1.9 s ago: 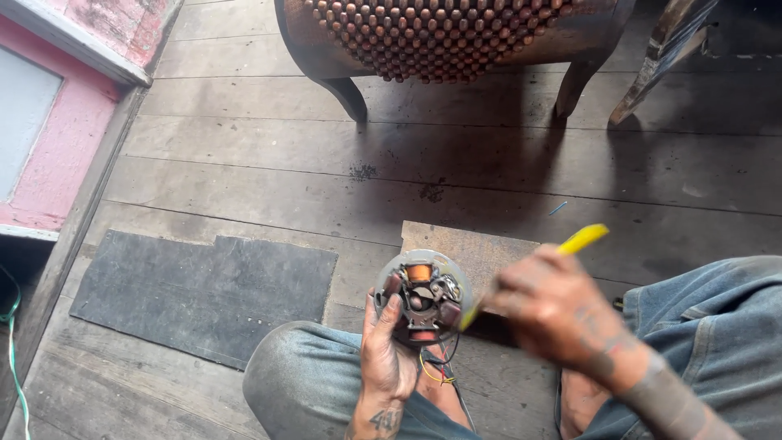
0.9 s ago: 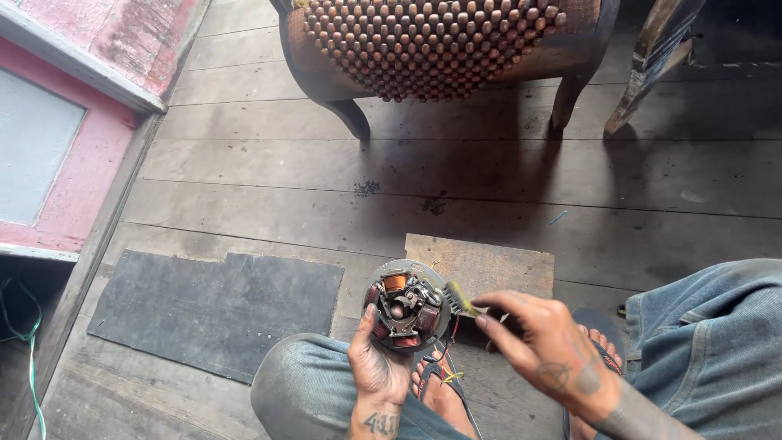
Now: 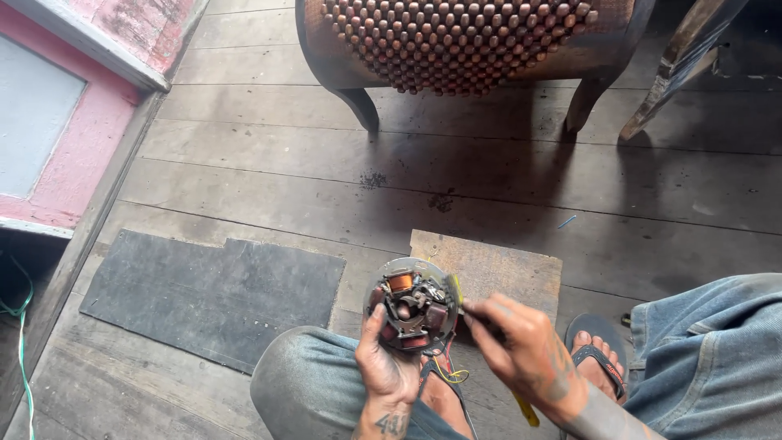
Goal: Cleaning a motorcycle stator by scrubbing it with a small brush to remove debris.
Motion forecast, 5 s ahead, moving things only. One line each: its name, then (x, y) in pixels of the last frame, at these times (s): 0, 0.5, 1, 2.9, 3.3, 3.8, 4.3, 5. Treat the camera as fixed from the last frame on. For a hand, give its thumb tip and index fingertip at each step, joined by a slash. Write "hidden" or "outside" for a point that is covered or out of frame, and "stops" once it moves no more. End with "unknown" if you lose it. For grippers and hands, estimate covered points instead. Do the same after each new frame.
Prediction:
round motorcycle stator with copper coils and wires: (413, 307) (436, 312) (434, 350) (395, 402) (441, 255) (445, 228) (474, 233) (485, 247)
small yellow-handled wire brush: (491, 348) (565, 315) (630, 321) outside (658, 62) (594, 159) (569, 179) (567, 198)
left hand: (377, 307)/(378, 289) (399, 303)/(406, 290) (398, 332)/(413, 321) (365, 389)/(365, 363) (443, 260)/(432, 232) (460, 249)/(437, 221) (495, 254)/(480, 226) (504, 266)/(501, 237)
right hand: (466, 325)/(463, 314) (550, 287)/(544, 270) (609, 307)/(602, 291) outside (623, 50)/(624, 38) (565, 172)/(568, 158) (515, 204)/(516, 195) (521, 213)/(522, 213)

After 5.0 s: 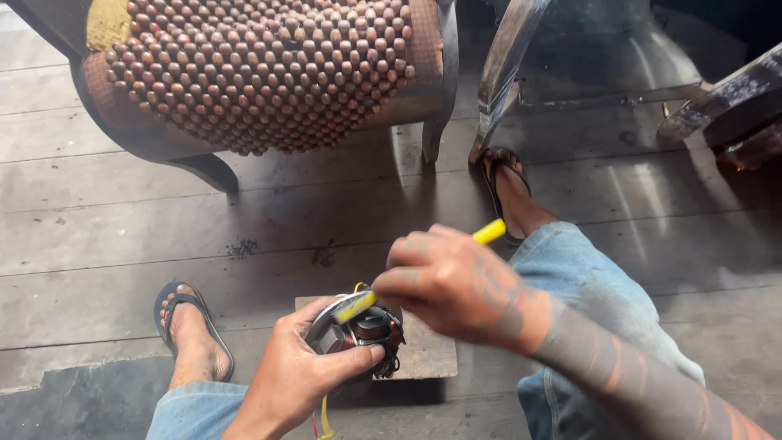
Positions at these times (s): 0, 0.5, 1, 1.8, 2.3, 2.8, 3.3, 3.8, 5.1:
round motorcycle stator with copper coils and wires: (357, 334) (349, 348) (336, 351) (337, 340) (342, 340) (349, 347) (326, 337) (318, 329) (309, 336)
small yellow-handled wire brush: (419, 271) (432, 281) (441, 298) (424, 274) (444, 270) (452, 271) (467, 252) (470, 255) (471, 261)
left hand: (380, 352)/(372, 315) (375, 377)/(366, 348) (362, 383)/(349, 347) (355, 378)/(333, 325) (361, 380)/(338, 338) (370, 386)/(344, 345) (342, 379)/(316, 331) (334, 369)/(306, 322) (312, 381)/(289, 327)
right hand: (379, 299)/(380, 297) (390, 316)/(387, 306) (412, 330)/(402, 324) (391, 308)/(381, 299) (403, 298)/(396, 307) (412, 297)/(404, 310) (428, 282)/(421, 272) (431, 278)/(428, 267) (426, 294)/(419, 279)

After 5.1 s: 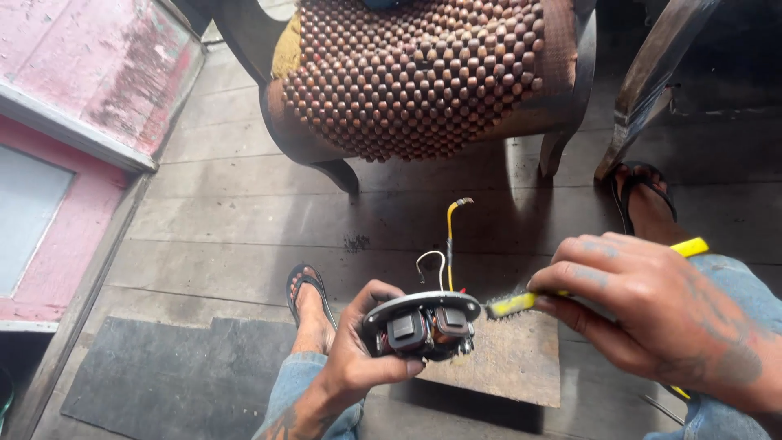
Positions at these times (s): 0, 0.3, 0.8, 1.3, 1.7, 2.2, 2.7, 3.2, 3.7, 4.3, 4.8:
round motorcycle stator with copper coils and wires: (420, 325) (428, 326) (419, 329) (422, 321) (423, 325) (415, 307) (420, 317) (417, 317) (438, 306) (455, 323) (455, 330)
small yellow-handled wire brush: (596, 279) (584, 276) (570, 307) (568, 303) (569, 317) (598, 310) (558, 305) (575, 301) (593, 261) (554, 277) (522, 274)
left hand: (420, 366)/(403, 314) (409, 357)/(411, 307) (412, 368)/(404, 312) (419, 361)/(404, 313) (422, 365)/(406, 315) (406, 339)/(394, 297) (401, 352)/(396, 300) (413, 354)/(401, 302) (432, 334)/(425, 293) (466, 337)/(445, 306) (478, 346)/(456, 319)
right hand: (541, 304)/(534, 290) (534, 304)/(524, 290) (519, 324)/(508, 307) (516, 325)/(508, 308) (516, 327)/(511, 318) (527, 315)/(543, 310) (505, 312)/(502, 299) (525, 309)/(516, 302) (532, 281)/(527, 265) (497, 289)/(499, 278) (474, 294)/(477, 289)

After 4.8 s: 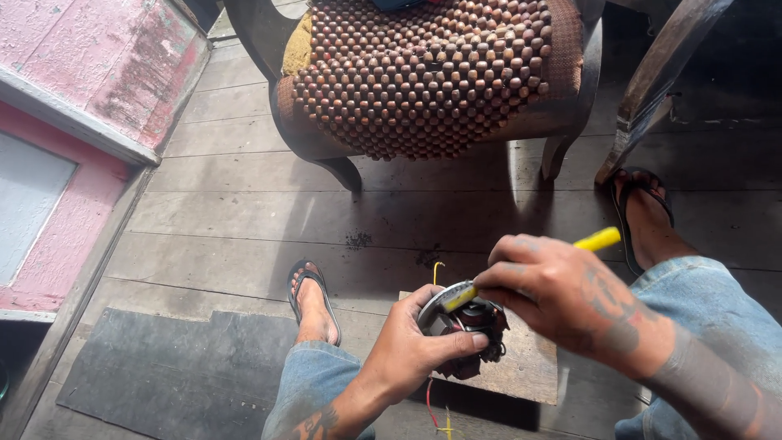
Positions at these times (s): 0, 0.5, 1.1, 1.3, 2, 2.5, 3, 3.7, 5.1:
round motorcycle stator with copper coils and wires: (462, 324) (409, 294) (454, 314) (457, 319) (451, 318) (448, 321) (454, 336) (444, 313) (454, 328)
small yellow-handled wire brush: (529, 270) (606, 246) (546, 247) (558, 246) (558, 277) (573, 254) (551, 276) (563, 297) (537, 286)
left hand: (485, 339)/(463, 313) (384, 265)/(416, 263) (447, 354)/(461, 286) (468, 359)/(469, 281) (469, 355)/(463, 275) (475, 359)/(469, 291) (476, 363)/(475, 309) (470, 342)/(455, 275) (480, 359)/(462, 308)
right hand: (482, 289)/(485, 284) (552, 263)/(546, 253) (505, 275)/(493, 266) (512, 272)/(501, 264) (505, 310)/(497, 303) (529, 287)/(513, 276) (515, 299)/(496, 305) (516, 305)/(508, 285) (505, 308)/(492, 296)

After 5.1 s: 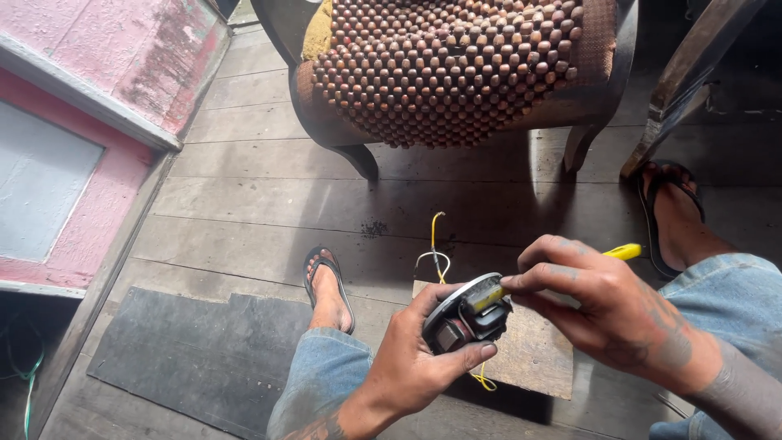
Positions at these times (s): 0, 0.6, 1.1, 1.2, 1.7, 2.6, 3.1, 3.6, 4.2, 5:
round motorcycle stator with copper coils and wires: (467, 317) (465, 349) (456, 350) (456, 353) (465, 363) (471, 353) (446, 348) (453, 342) (448, 351) (451, 344)
small yellow-handled wire brush: (555, 276) (555, 300) (548, 292) (544, 303) (552, 310) (553, 304) (596, 275) (557, 297) (588, 304) (591, 357)
left hand: (493, 348)/(476, 297) (489, 394)/(469, 324) (484, 384)/(458, 320) (484, 386)/(457, 321) (494, 398)/(467, 334) (493, 398)/(480, 330) (470, 389)/(454, 327) (480, 379)/(461, 319) (470, 392)/(451, 328) (478, 370)/(452, 316)
right hand: (520, 297)/(507, 285) (525, 333)/(512, 319) (519, 324)/(504, 313) (518, 326)/(502, 315) (528, 334)/(515, 327) (528, 337)/(503, 328) (560, 300)/(546, 292) (520, 331)/(500, 320) (544, 326)/(527, 308) (553, 348)/(517, 331)

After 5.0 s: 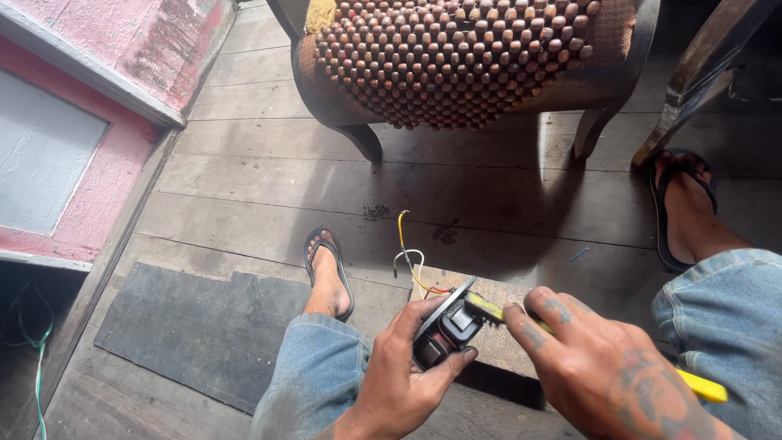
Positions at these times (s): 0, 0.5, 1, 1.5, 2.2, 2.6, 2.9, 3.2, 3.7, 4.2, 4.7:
round motorcycle stator with copper coils and wires: (447, 326) (435, 324) (444, 336) (436, 337) (442, 334) (439, 340) (444, 348) (446, 354) (450, 364) (441, 361) (445, 368)
small yellow-handled wire brush: (589, 345) (622, 317) (594, 320) (589, 339) (561, 318) (605, 282) (558, 296) (559, 299) (561, 306) (561, 341) (560, 304)
left hand: (473, 353)/(449, 299) (447, 366)/(431, 311) (460, 378)/(448, 324) (447, 378)/(435, 320) (460, 370)/(448, 315) (464, 376)/(452, 319) (469, 378)/(464, 325) (474, 387)/(470, 334) (474, 397)/(476, 350) (461, 390)/(466, 342) (463, 395)/(471, 352)
right hand: (551, 334)/(515, 316) (555, 334)/(538, 314) (547, 337)/(509, 332) (535, 375)/(513, 364) (522, 342)/(487, 326) (532, 312)/(520, 297) (522, 320)/(492, 321) (524, 323)/(497, 332) (533, 330)/(502, 346) (528, 379)/(529, 394) (522, 329)/(498, 338)

